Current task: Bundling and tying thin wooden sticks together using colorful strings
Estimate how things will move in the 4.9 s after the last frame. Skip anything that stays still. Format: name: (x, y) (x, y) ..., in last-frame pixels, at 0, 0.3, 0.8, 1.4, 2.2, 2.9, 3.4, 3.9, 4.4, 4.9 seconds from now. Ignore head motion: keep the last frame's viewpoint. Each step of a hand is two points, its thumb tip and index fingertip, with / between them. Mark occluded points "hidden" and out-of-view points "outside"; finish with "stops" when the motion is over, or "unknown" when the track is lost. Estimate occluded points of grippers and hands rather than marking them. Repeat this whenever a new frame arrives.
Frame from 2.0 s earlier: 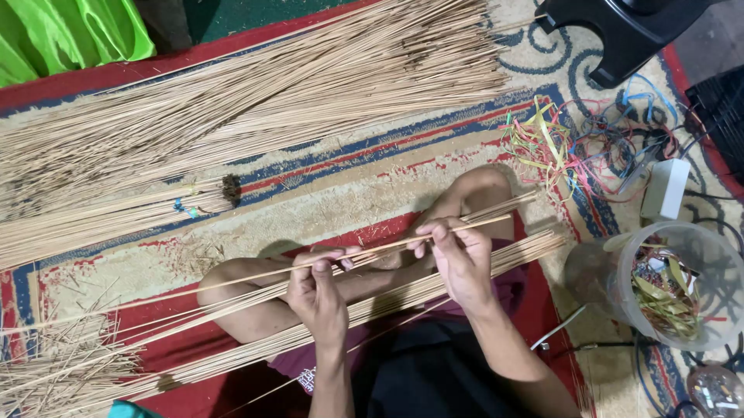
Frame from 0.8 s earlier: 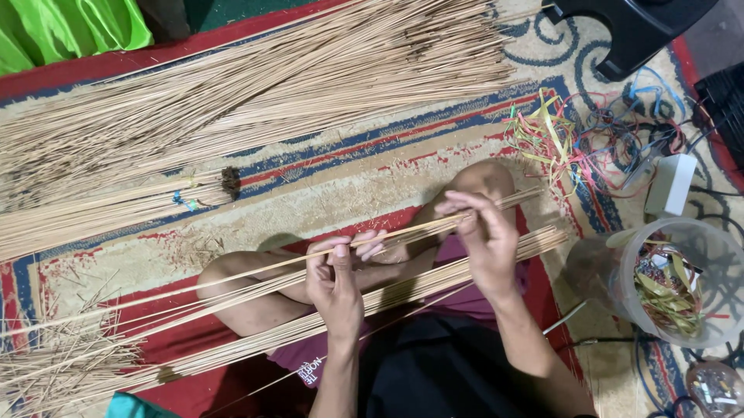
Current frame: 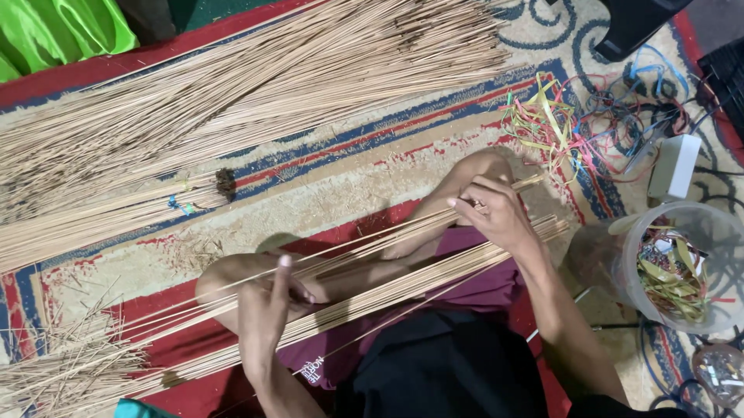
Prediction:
thin wooden stick: hidden hidden hidden hidden (375, 99) (476, 122) (506, 168) (503, 198) (492, 229) (491, 210)
left hand: (288, 260)/(310, 302) (361, 267)/(339, 228) (355, 273)/(348, 258) (327, 205)/(330, 199) (273, 118)/(281, 129) (245, 177)/(263, 166) (294, 227)/(325, 217) (311, 263)/(342, 252) (334, 267)/(360, 255) (341, 255)/(359, 247)
right hand: (455, 204)/(465, 208) (451, 207)/(465, 209) (439, 222)/(440, 218) (416, 160)/(409, 153) (367, 92)/(364, 101) (507, 105)/(502, 109) (456, 170)/(442, 180) (431, 213)/(422, 222) (407, 251)/(397, 255) (406, 230)/(409, 199)

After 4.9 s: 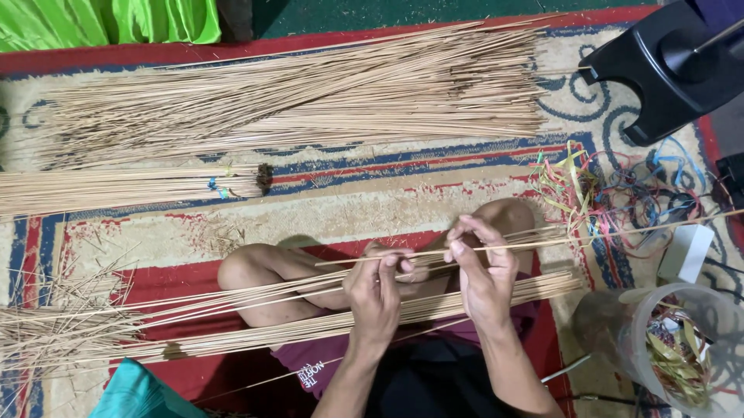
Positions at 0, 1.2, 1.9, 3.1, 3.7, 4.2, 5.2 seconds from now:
thin wooden stick: (541, 243) (504, 247) (478, 244) (412, 250) (399, 244) (392, 252) (377, 256)
left hand: (393, 256)/(408, 253) (396, 252)/(401, 234) (379, 247)/(397, 239) (391, 241)/(416, 248) (346, 238)/(369, 241) (379, 249)/(392, 256) (383, 247)/(404, 261)
right hand: (453, 248)/(463, 219) (446, 245)/(441, 233) (457, 241)/(452, 223) (443, 242)/(439, 223) (469, 232)/(470, 211) (448, 245)/(445, 227) (453, 246)/(448, 233)

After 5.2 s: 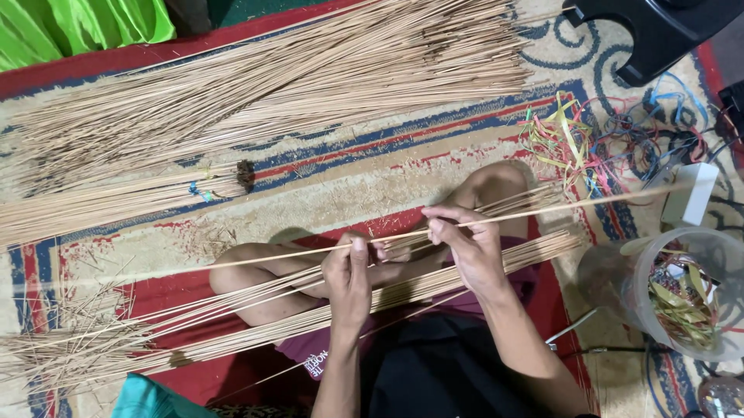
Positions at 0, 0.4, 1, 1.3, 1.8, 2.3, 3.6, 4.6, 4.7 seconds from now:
thin wooden stick: (355, 245) (348, 252) (326, 250) (315, 260) (319, 257) (328, 263) (361, 235) (346, 269) (346, 258)
left hand: (357, 236)/(382, 247) (350, 244)/(374, 239) (346, 238)/(370, 236) (361, 236)/(388, 236) (362, 238)/(388, 236) (372, 237)/(395, 231) (392, 238)/(376, 216) (397, 243)/(409, 242) (384, 241)/(396, 241)
right hand: (433, 223)/(427, 210) (437, 220)/(429, 205) (442, 220)/(429, 201) (440, 208)/(422, 217) (414, 231)/(410, 229) (417, 223)/(410, 234) (456, 217)/(440, 225) (439, 207)/(424, 231) (468, 209)/(420, 234)

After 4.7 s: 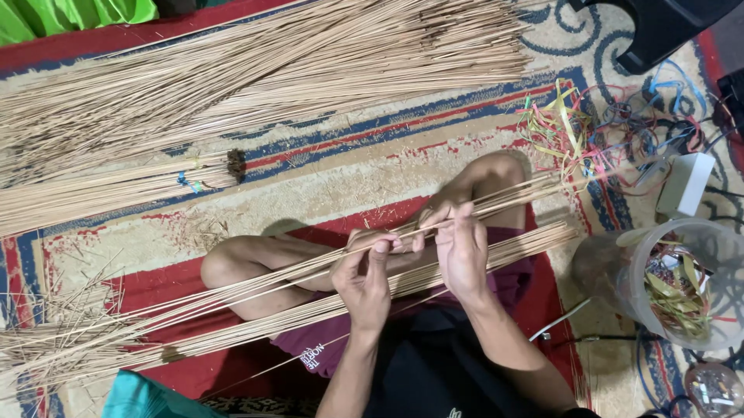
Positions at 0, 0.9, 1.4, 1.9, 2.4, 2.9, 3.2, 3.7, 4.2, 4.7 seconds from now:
thin wooden stick: (343, 255) (334, 253) (332, 256) (430, 222) (375, 236) (351, 247) (340, 248) (329, 259) (329, 258) (328, 245)
left hand: (383, 237)/(396, 237) (362, 235)/(377, 236) (368, 237)/(381, 237) (344, 235)/(362, 235) (355, 236)/(370, 239) (354, 237)/(370, 238) (355, 238)/(370, 238) (364, 242)/(378, 240) (365, 242)/(379, 241) (332, 238)/(348, 239)
right hand: (470, 205)/(419, 229) (430, 221)/(408, 220) (418, 216)/(405, 233) (393, 233)/(390, 244) (404, 236)/(398, 227) (410, 234)/(396, 231) (411, 232)/(398, 229) (411, 230)/(403, 226) (412, 229)/(409, 234) (410, 239)/(439, 176)

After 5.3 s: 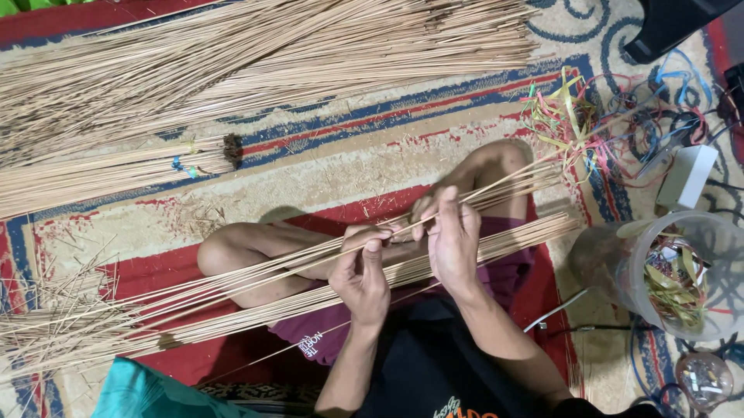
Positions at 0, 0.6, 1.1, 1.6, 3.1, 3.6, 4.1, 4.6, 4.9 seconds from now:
thin wooden stick: (343, 253) (341, 241) (328, 230) (329, 242) (388, 219) (366, 240) (328, 233) (324, 239) (316, 235)
left hand: (374, 234)/(389, 237) (360, 228)/(377, 231) (316, 228)/(335, 229) (346, 231)/(362, 232) (354, 228)/(367, 226) (376, 228)/(388, 227) (322, 230)/(336, 230) (335, 227)/(348, 228) (323, 226)/(338, 226)
right hand: (455, 189)/(422, 220) (459, 195)/(423, 198) (499, 178)/(485, 180) (421, 203)/(399, 219) (422, 208)/(414, 217) (438, 197)/(431, 200) (489, 177)/(481, 201) (399, 208)/(389, 212) (394, 219)/(386, 228)

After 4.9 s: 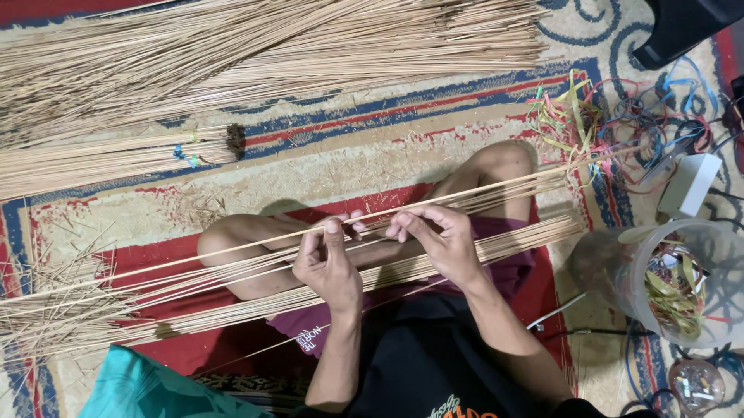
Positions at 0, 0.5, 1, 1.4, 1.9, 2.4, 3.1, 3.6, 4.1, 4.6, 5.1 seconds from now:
thin wooden stick: (320, 229) (316, 230) (310, 234) (312, 230) (303, 226) (280, 238) (257, 234) (242, 216) (255, 239) (285, 263) hidden
left hand: (328, 220)/(342, 220) (329, 221)/(345, 221) (361, 217)/(360, 219) (366, 214)/(347, 218) (355, 215)/(349, 216) (382, 213)/(380, 214) (370, 209)/(371, 206) (373, 206)/(367, 200) (345, 215)/(344, 214) (346, 261)/(350, 248) (361, 247)/(359, 241)
right hand: (399, 215)/(391, 223) (384, 219)/(381, 221) (410, 209)/(403, 208) (432, 200)/(428, 201) (434, 204)/(430, 193) (428, 208)/(428, 190) (450, 196)/(444, 188) (441, 205)/(431, 201) (474, 191)/(466, 191) (542, 181)/(553, 196) (528, 181)/(538, 171)

